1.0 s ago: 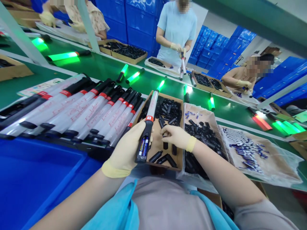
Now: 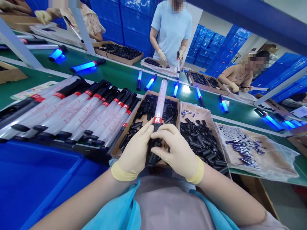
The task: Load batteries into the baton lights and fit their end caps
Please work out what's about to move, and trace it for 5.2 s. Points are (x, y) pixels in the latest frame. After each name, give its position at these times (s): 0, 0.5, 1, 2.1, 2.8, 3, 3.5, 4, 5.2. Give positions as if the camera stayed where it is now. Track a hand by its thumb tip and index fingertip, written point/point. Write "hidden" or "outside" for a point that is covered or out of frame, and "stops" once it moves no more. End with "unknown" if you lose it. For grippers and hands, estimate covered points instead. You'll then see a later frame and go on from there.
baton light with red band: (158, 121) (158, 120) (167, 92) (200, 91) hidden hidden hidden hidden hidden
baton light with red band: hidden hidden hidden hidden (199, 101) (190, 126) (199, 131) (199, 125) (197, 124)
blue battery: hidden hidden hidden hidden hidden hidden hidden (207, 155) (202, 151)
left hand: (154, 127)/(159, 119) (160, 131)/(162, 120) (148, 115)/(154, 112) unknown
right hand: (152, 148)/(150, 139) (152, 148)/(161, 130) (168, 118)/(161, 114) (192, 133)/(193, 116) (203, 154)/(211, 131) (212, 159)/(211, 138) (239, 151)/(238, 152) (211, 159)/(209, 160) (235, 143)/(241, 139)

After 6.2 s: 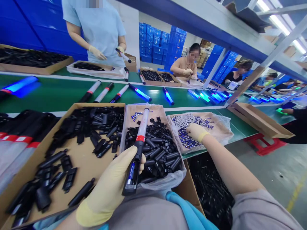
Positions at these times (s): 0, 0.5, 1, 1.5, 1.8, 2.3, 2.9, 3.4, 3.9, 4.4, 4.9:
baton light with red band: (140, 143) (139, 150) (136, 150) (132, 149) (136, 151) (92, 161) outside (26, 165) (34, 162) outside outside
black battery cover: hidden hidden hidden hidden hidden hidden hidden (83, 166) (70, 179) (90, 175) (48, 186)
blue battery: (131, 172) (129, 174) (125, 176) (122, 178) (127, 178) (67, 199) outside (6, 208) (12, 205) outside outside
blue battery: hidden (130, 187) (127, 183) (125, 178) (129, 178) (71, 198) outside (13, 206) (18, 203) outside outside
blue battery: hidden hidden hidden hidden (144, 168) (77, 209) outside (19, 204) (25, 201) outside outside
left hand: (139, 148)/(143, 154) (137, 162)/(136, 151) unknown
right hand: (188, 132)/(189, 133) (136, 180)/(129, 178) (182, 137)/(174, 133) (186, 135)/(187, 137) (153, 159)/(154, 162) (87, 211)/(81, 211) (100, 154)/(96, 159) (94, 156)/(93, 153) (114, 143)/(124, 147) (96, 173)/(90, 174) (67, 172)/(67, 166)

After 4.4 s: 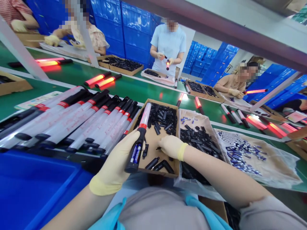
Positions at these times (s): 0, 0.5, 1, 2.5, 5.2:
baton light with red band: (141, 131) (144, 125) hidden (153, 124) hidden
black battery cover: (160, 148) (161, 142) (162, 142) (150, 150) hidden
blue battery: (134, 153) (137, 146) hidden hidden hidden
blue battery: (136, 154) (139, 147) hidden hidden hidden
blue battery: (139, 154) (142, 147) hidden hidden hidden
left hand: (142, 133)/(144, 137) (145, 129)/(148, 127) unknown
right hand: (161, 149)/(157, 148) (166, 139)/(162, 136) (169, 142)/(164, 142) (156, 144)/(149, 145) (212, 163)/(210, 148)

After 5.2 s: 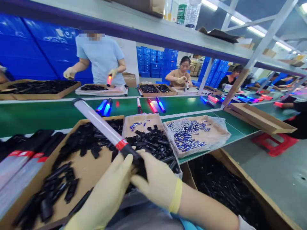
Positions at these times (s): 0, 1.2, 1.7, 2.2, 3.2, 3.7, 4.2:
baton light with red band: (113, 137) (118, 155) (100, 166) (97, 165) (113, 164) (111, 165) hidden
blue battery: hidden hidden (120, 193) (111, 189) (113, 198) hidden hidden
left hand: (132, 153)/(133, 145) (121, 164)/(128, 157) (106, 175)/(114, 170) (106, 173)/(112, 167) (112, 171)/(121, 172) (118, 173)/(123, 158) unknown
right hand: (138, 173)/(140, 156) (183, 138)/(183, 139) (128, 195)/(124, 199) (102, 226)/(113, 196) (175, 140)/(173, 138) (117, 195)/(118, 189) (180, 140)/(180, 143)

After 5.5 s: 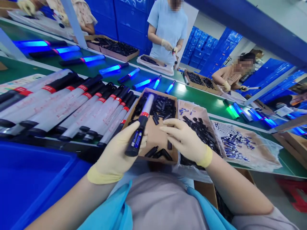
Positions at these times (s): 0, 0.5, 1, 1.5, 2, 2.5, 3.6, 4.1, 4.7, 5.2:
baton light with red band: (143, 120) (138, 122) (167, 125) (171, 124) (167, 122) (153, 110) hidden hidden hidden hidden
baton light with red band: hidden hidden hidden hidden hidden hidden (97, 106) (149, 137) (195, 124) (197, 130)
black battery cover: hidden (155, 136) (160, 149) (164, 150) (160, 147) hidden hidden hidden hidden hidden
left hand: (145, 127)/(146, 128) (140, 127)/(145, 130) (162, 149)/(171, 134) (166, 148)/(175, 131) (169, 132)/(173, 127) (153, 119)/(163, 122) (113, 111)/(106, 116) (133, 130)/(135, 130) (197, 136)/(200, 133) (196, 139)/(200, 138)
right hand: (165, 139)/(156, 137) (161, 135)/(157, 134) (164, 144)/(158, 147) (168, 144)/(161, 147) (163, 145)/(164, 128) (149, 141)/(144, 141) (192, 103)/(189, 101) (196, 130)/(200, 115) (217, 143)/(213, 141) (230, 139)/(228, 140)

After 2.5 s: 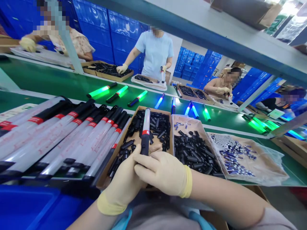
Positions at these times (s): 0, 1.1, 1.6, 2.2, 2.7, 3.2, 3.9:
baton light with red band: hidden (87, 136) (142, 165) (191, 144) (193, 150) (185, 147) (184, 146)
blue battery: hidden hidden hidden hidden hidden (200, 179) (187, 176)
left hand: (145, 145)/(157, 146) (104, 139)/(96, 146) (125, 160)/(126, 160) (195, 157)/(197, 154) (194, 160)/(198, 159) (185, 160)/(192, 152) (185, 159)/(188, 154)
right hand: (143, 170)/(137, 171) (187, 118)/(184, 116) (193, 148)/(195, 133) (218, 161)/(213, 159) (231, 153)/(230, 154) (203, 183)/(201, 185) (226, 156)/(219, 155)

